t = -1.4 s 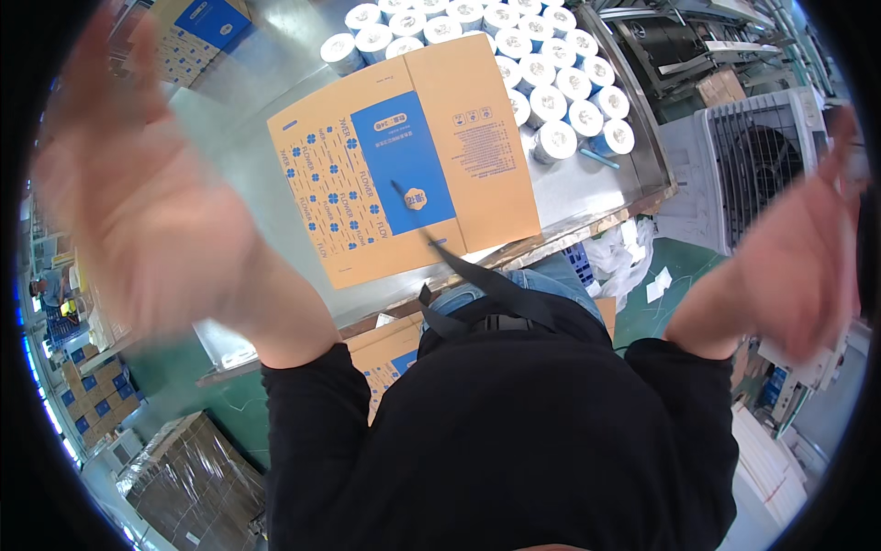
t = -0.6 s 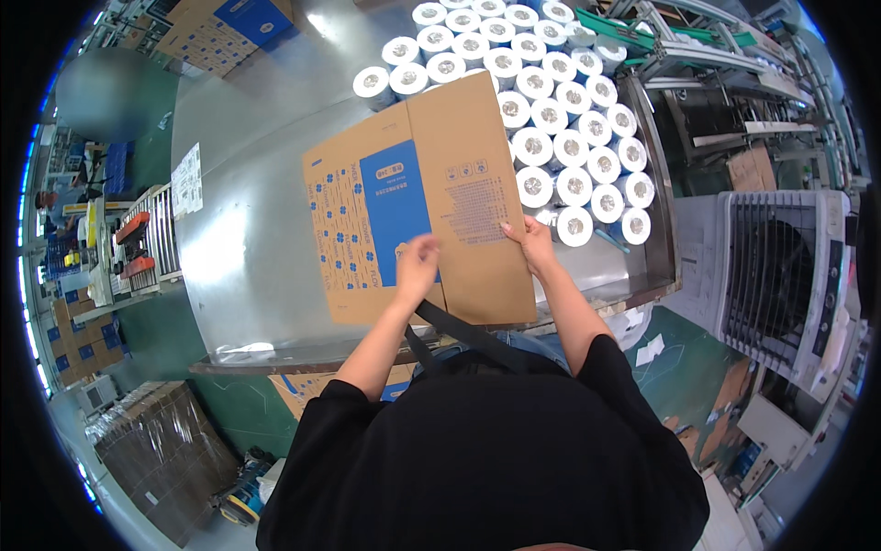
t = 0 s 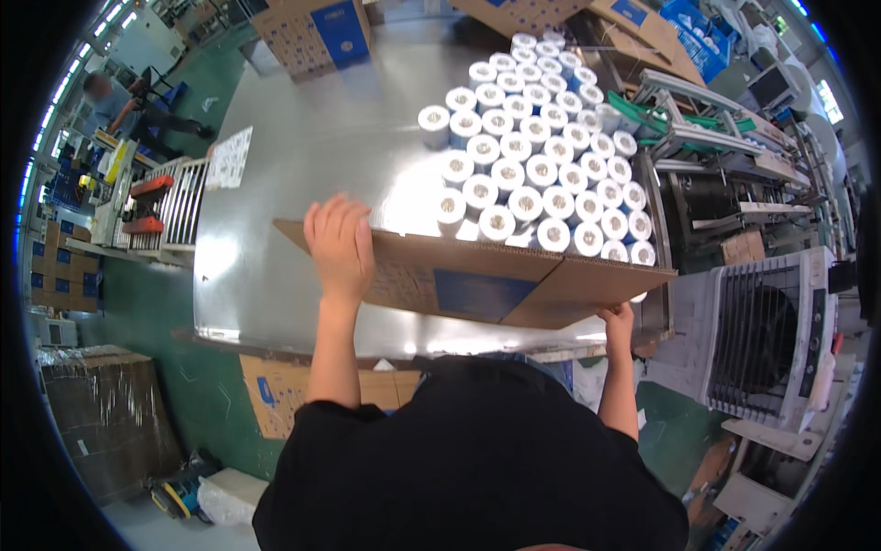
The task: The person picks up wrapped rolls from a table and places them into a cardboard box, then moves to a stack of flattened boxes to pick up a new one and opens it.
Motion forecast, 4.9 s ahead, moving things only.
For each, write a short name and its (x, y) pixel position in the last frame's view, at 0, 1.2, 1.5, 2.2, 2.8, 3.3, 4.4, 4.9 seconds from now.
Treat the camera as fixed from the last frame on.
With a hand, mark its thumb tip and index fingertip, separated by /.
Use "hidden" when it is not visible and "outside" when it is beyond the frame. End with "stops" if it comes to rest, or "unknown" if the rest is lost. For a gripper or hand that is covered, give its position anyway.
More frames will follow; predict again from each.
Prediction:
printed cardboard box: (475, 280) (479, 305) (481, 301) (469, 251) (479, 264) (474, 285) (504, 261) (486, 263)
left hand: (357, 218)/(363, 210) (399, 242)/(388, 249) (404, 249)/(402, 225) (416, 315)/(393, 321) (474, 288)/(453, 287) (424, 259)/(422, 231) (400, 272)/(398, 265) (376, 276)/(371, 246)
right hand: (600, 312)/(607, 293) (593, 345)/(601, 320) (601, 355)/(591, 349) (519, 279)/(513, 279) (568, 270)/(597, 235) (580, 263)/(579, 234) (412, 298)/(405, 311) (584, 254)/(608, 231)

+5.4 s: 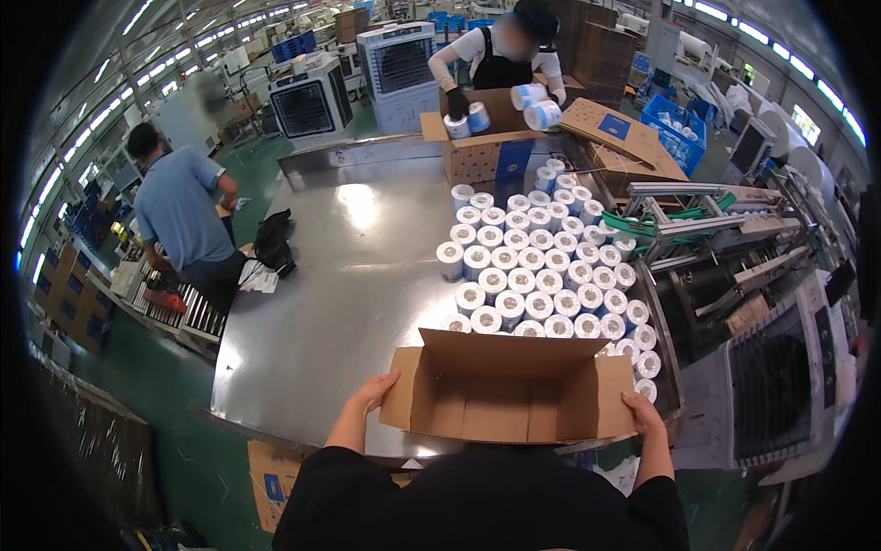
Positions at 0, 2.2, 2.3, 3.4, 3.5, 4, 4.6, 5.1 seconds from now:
printed cardboard box: (509, 390) (496, 391) (495, 391) (494, 424) (490, 436) (484, 440) stops
pair of wrapped paper rolls: hidden hidden hidden (492, 335) (492, 335) (492, 335) (482, 330) (463, 375)
pair of wrapped paper rolls: hidden hidden hidden hidden hidden (612, 384) (610, 389) (658, 372)
left hand: (397, 373)/(398, 377) (405, 334)/(418, 338) (404, 334)/(418, 339) (481, 362)/(469, 360) (488, 375)/(473, 396) (484, 353)/(488, 330) (481, 339)/(480, 328) (444, 348)/(450, 349)
right hand: (625, 393)/(620, 388) (576, 371)/(589, 358) (576, 356)/(590, 343) (559, 355)/(561, 360) (559, 363)/(561, 371) (568, 377)/(564, 378) (597, 402)/(622, 392) (666, 393)/(680, 374)

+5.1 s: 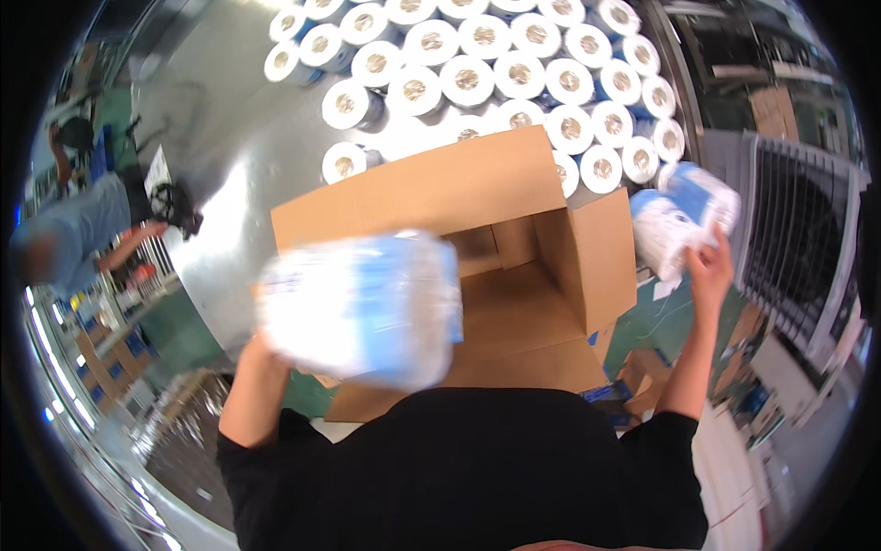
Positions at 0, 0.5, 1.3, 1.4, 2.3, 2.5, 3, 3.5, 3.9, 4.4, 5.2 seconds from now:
pair of wrapped paper rolls: (361, 309) (367, 280) (344, 287) (344, 287) (344, 287) (344, 287) (344, 287) (344, 287) (344, 287) (344, 287) hidden
pair of wrapped paper rolls: (684, 218) (444, 294) (376, 277) (376, 277) (376, 277) (376, 277) (376, 277) (376, 277) (376, 277) (376, 277) hidden
pair of wrapped paper rolls: (347, 134) (347, 134) (338, 141) (321, 141) (431, 249) (418, 252) (408, 268) stops
pair of wrapped paper rolls: hidden hidden (602, 194) (595, 188) (522, 251) (448, 305) (456, 248) (447, 254) stops
pair of wrapped paper rolls: hidden hidden hidden hidden hidden hidden (409, 125) (409, 125) (432, 147) (220, 200) (298, 332)
pair of wrapped paper rolls: hidden hidden hidden hidden hidden (498, 161) (498, 161) (498, 161) (498, 161) (652, 80) (364, 295)
left hand: (318, 276)/(331, 258) (379, 289)/(374, 282) (340, 160)/(346, 137) (315, 155)/(313, 133) (438, 253)/(439, 239) (424, 262)/(428, 241) (426, 254)/(436, 226) (429, 144)/(434, 122) (445, 166)/(441, 144) (205, 220)/(216, 199) (299, 171)/(300, 151)
right hand: (689, 251)/(713, 225) (468, 312)/(449, 278) (586, 186)/(619, 179) (565, 200)/(605, 178) (559, 339)/(566, 309) (476, 341)/(448, 299) (460, 304)/(460, 292) (525, 179)/(505, 139) (510, 184)/(500, 145) (682, 143)/(723, 85) (381, 296)/(363, 264)

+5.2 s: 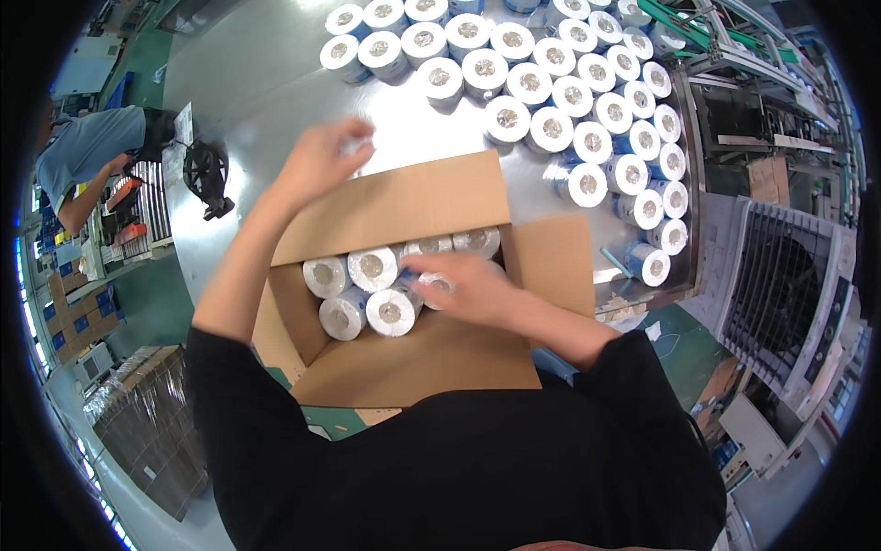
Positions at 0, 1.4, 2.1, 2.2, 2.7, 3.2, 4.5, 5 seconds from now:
pair of wrapped paper rolls: (463, 74) (422, 270) (453, 276) (453, 276) (453, 276) (453, 276) (453, 276) hidden
pair of wrapped paper rolls: (589, 163) (591, 197) (510, 267) stops
pair of wrapped paper rolls: hidden hidden (496, 105) (496, 105) (495, 105) (347, 304) (337, 292) (337, 292)
pair of wrapped paper rolls: hidden hidden (529, 145) (529, 145) (521, 158) (644, 131) (385, 295) (385, 295)
pair of wrapped paper rolls: hidden hidden hidden hidden hidden (465, 58) (460, 52) (443, 260)
pair of wrapped paper rolls: hidden hidden (613, 106) (613, 106) (613, 106) (613, 106) (556, 110) (575, 123)
left hand: (369, 151)/(370, 133) (431, 287)/(431, 276) (445, 128)/(462, 107) (465, 123)/(491, 110) (487, 115)/(500, 112) (313, 273)/(325, 252) (449, 76)/(453, 59) (382, 225)/(388, 204)
right hand: (424, 284)/(412, 251) (610, 269)/(639, 208) (533, 213)/(535, 202) (568, 158)/(572, 142) (515, 197)/(524, 155) (656, 161)/(678, 127) (542, 130)/(567, 98) (571, 141)/(589, 113)

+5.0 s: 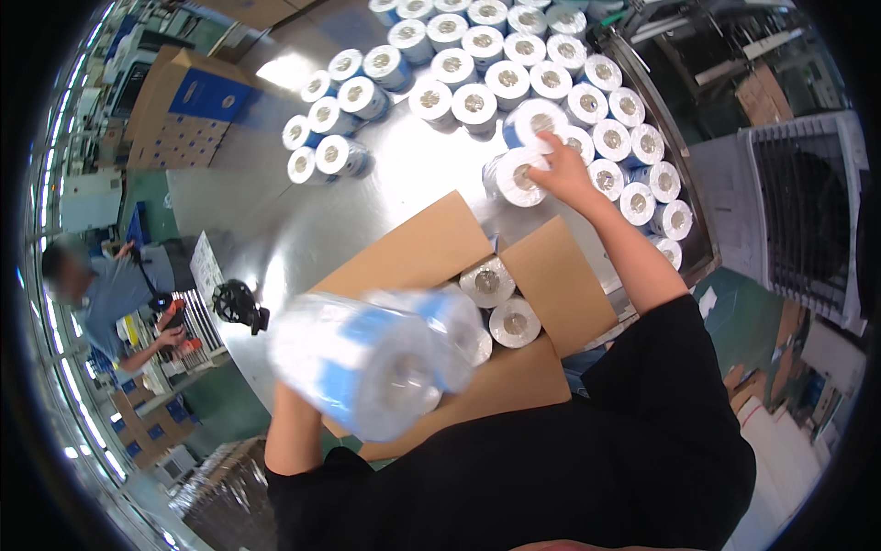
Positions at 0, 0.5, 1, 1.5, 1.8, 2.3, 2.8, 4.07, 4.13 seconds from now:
printed cardboard box: (454, 324) (454, 324) (454, 324) (415, 318) (419, 301) (438, 287) (311, 328) hidden hidden
printed cardboard box: hidden hidden hidden (372, 485) (372, 485) (372, 485) (372, 485) (477, 421) (478, 416)
pair of wrapped paper rolls: (379, 358) (434, 371) (434, 376) (411, 393) (411, 393) (411, 393) hidden hidden hidden
pair of wrapped paper rolls: (529, 152) (502, 345) (502, 304) (497, 328) hidden hidden hidden hidden hidden
left hand: (363, 322)/(365, 302) (456, 343)/(456, 329) (454, 346)/(460, 321) (341, 402)/(318, 388) (361, 356)/(352, 346) (381, 272)/(368, 274) (369, 357)/(333, 334) (515, 367)/(500, 360) (521, 365)/(506, 360)
right hand: (531, 171)/(541, 134) (530, 370)/(507, 323) (516, 325)/(497, 294) (496, 298)/(516, 302) (471, 297)/(479, 284) (524, 283)/(526, 262) (439, 371)/(438, 349) (586, 321)/(580, 309) (588, 320)/(582, 307)

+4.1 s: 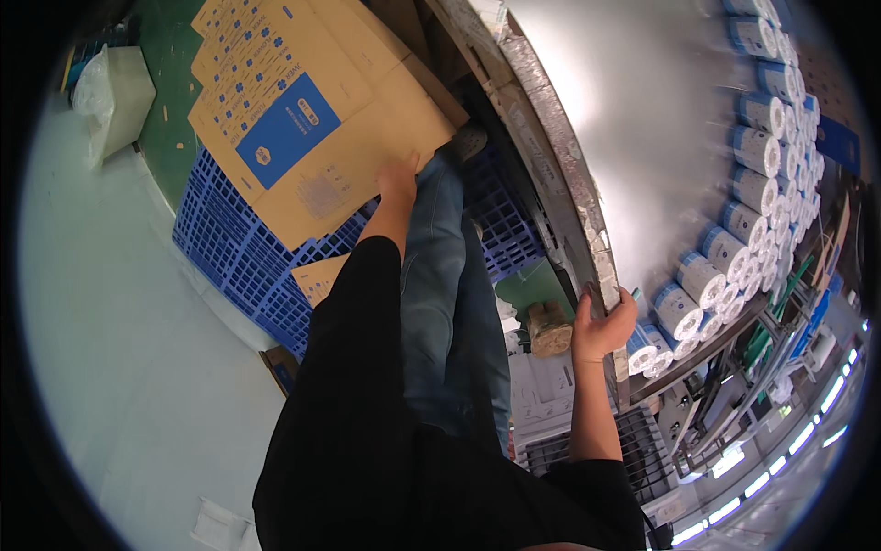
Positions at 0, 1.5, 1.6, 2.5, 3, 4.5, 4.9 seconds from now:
printed cardboard box: (317, 135) hidden hidden hidden hidden hidden (832, 361)
left hand: (407, 181)/(409, 156) (684, 336)/(700, 305) (713, 322)/(736, 286) unknown
right hand: (589, 293)/(618, 286) (814, 412)/(827, 386) (810, 409)/(823, 388) (763, 430)/(793, 416) (749, 245)/(737, 237) (843, 320)/(837, 262) (820, 107)/(752, 83)

